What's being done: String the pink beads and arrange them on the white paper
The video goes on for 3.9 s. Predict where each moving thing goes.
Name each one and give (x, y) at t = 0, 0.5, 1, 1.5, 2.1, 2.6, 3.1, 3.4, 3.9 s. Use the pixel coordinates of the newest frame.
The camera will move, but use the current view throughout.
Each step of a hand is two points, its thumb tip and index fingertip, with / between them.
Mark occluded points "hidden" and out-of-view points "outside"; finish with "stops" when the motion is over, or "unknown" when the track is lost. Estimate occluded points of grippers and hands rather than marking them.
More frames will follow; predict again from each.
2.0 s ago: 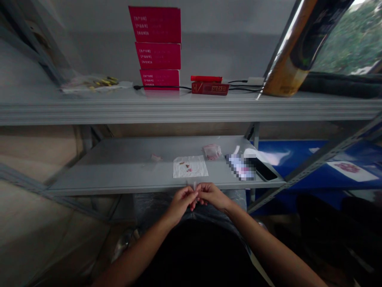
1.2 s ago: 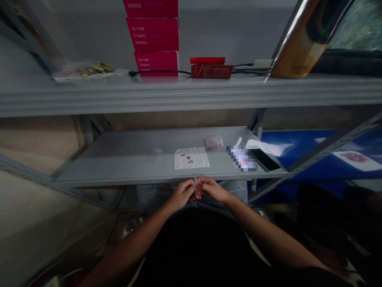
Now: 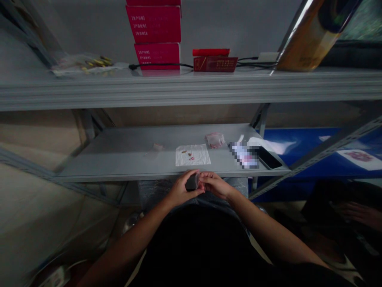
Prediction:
small clear zip bag: (196, 181) (192, 187) (191, 186) (189, 178) (179, 153) (181, 150) (182, 149) (183, 150) (157, 138)
left hand: (202, 191)/(200, 171) (198, 183)/(198, 175) (194, 175)/(199, 181) (191, 173)/(195, 173) (184, 159)/(183, 153) (184, 155)/(184, 149) (181, 155)/(184, 151) (181, 155)/(184, 150) (163, 128)/(162, 134)
right hand: (199, 180)/(199, 184) (199, 177)/(200, 183) (198, 179)/(198, 185) (202, 175)/(200, 166) (185, 163)/(186, 147) stops

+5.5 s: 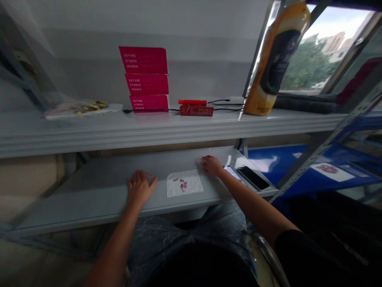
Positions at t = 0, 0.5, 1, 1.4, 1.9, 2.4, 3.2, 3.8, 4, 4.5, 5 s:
small clear zip bag: hidden (211, 155) (197, 221) (191, 225) (190, 227) (190, 226) (194, 227) (193, 229) (193, 227) (194, 227) (192, 229)
left hand: (155, 179)/(142, 171) (171, 201)/(174, 199) (190, 219)/(191, 228) (191, 220)/(191, 227) (192, 220)/(192, 227) (192, 219)/(192, 226) (194, 226)/(195, 237) (194, 229)/(194, 239) (189, 227)/(189, 238) (200, 243)/(195, 212) (194, 226)/(193, 214)
right hand: (205, 163)/(202, 160) (212, 158)/(211, 159) (198, 220)/(194, 225) (192, 225)/(193, 228) (190, 229)/(190, 233) (192, 226)/(191, 232) (193, 228)/(195, 234) (192, 229)/(194, 236) (195, 227)/(197, 232) (196, 228)/(197, 232) (196, 219)/(199, 226)

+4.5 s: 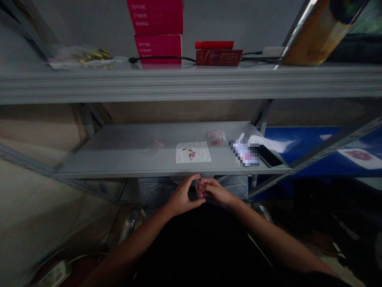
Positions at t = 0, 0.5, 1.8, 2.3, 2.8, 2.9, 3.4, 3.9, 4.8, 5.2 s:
small clear zip bag: (198, 188) (196, 190) (177, 154) (182, 149) (185, 146) (185, 147) (176, 140) (149, 136) (159, 147) (158, 147)
left hand: (203, 201)/(200, 177) (198, 188)/(198, 178) (184, 157)/(183, 152) (184, 156)/(183, 151) (183, 152)/(186, 150) (182, 152)/(186, 148) (181, 133)/(181, 138) (156, 134)/(151, 132) (163, 146)/(156, 142) (163, 145)/(157, 139)
right hand: (200, 189)/(201, 193) (201, 183)/(202, 188) (202, 164)/(200, 160) (184, 162)/(186, 144) (184, 159)/(186, 145) (184, 159)/(186, 145) (184, 160)/(186, 146) (184, 159)/(186, 145) (190, 148)/(190, 138) (213, 135)/(211, 132)

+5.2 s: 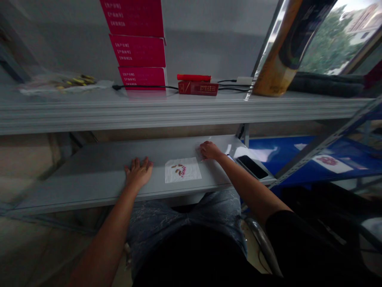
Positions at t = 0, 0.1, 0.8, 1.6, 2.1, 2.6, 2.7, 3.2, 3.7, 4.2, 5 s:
small clear zip bag: hidden hidden (202, 153) (191, 204) (190, 209) (191, 214) (191, 213) (191, 211) (189, 209) (186, 214) (168, 169)
left hand: (151, 164)/(146, 158) (150, 164)/(146, 158) (156, 174)/(158, 168) (186, 207)/(187, 211) (192, 207)/(191, 215) (191, 209)/(192, 218) (191, 209)/(191, 216) (186, 213)/(186, 210) (192, 215)/(191, 198) (189, 205)/(193, 206) (172, 172)/(171, 168)
right hand: (202, 150)/(200, 147) (203, 150)/(200, 148) (204, 148)/(202, 147) (194, 205)/(192, 204) (189, 212)/(190, 216) (190, 213)/(192, 217) (191, 212)/(192, 215) (192, 213)/(194, 214) (194, 205)/(197, 211) (194, 205)/(195, 212) (176, 178)/(177, 159)

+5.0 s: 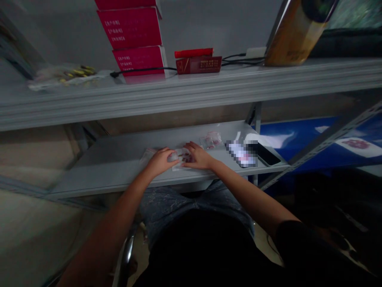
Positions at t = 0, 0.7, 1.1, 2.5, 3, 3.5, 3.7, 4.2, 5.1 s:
small clear zip bag: (174, 157) (180, 153) (180, 153) (154, 155) (154, 154) (151, 155) (150, 159) stops
small clear zip bag: hidden hidden hidden hidden hidden hidden (207, 144) (209, 166) (194, 201)
left hand: (178, 160)/(177, 156) (177, 157)/(179, 154) (176, 156)/(178, 153) (158, 158)/(149, 153) (159, 157)/(149, 152) (157, 154)/(146, 147) (160, 160)/(159, 157) (178, 180)/(180, 183) (196, 193)/(195, 202)
right hand: (182, 166)/(183, 148) (180, 166)/(183, 150) (180, 166)/(183, 149) (180, 167)/(181, 149) (205, 138)/(202, 135) (206, 141)/(204, 140) (210, 139)/(208, 139) (211, 163)/(208, 168) (193, 201)/(193, 205)

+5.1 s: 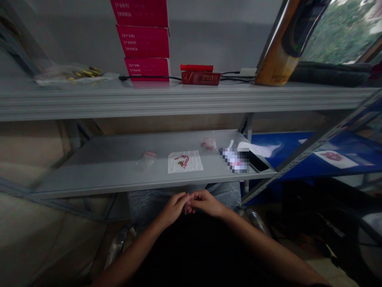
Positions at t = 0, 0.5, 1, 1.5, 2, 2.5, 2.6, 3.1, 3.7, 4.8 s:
small clear zip bag: (189, 203) (190, 201) (190, 201) (191, 197) (187, 204) (188, 201) (187, 202) (186, 201) (181, 190) (177, 157)
left hand: (190, 195)/(189, 205) (191, 200)/(191, 208) (189, 200)/(189, 206) (195, 210)/(193, 188) (189, 196)/(191, 192) (193, 200)/(196, 194) (192, 199)/(194, 191) (189, 194)/(192, 193) (183, 187)/(185, 185) (174, 161)/(177, 157)
right hand: (187, 203)/(187, 208) (189, 201)/(191, 203) (191, 198)/(193, 203) (193, 197)/(195, 202) (194, 193)/(194, 193) (191, 206)/(184, 202) (192, 204)/(187, 205) (192, 198)/(192, 204) (192, 196)/(193, 178) (178, 169)/(180, 154)

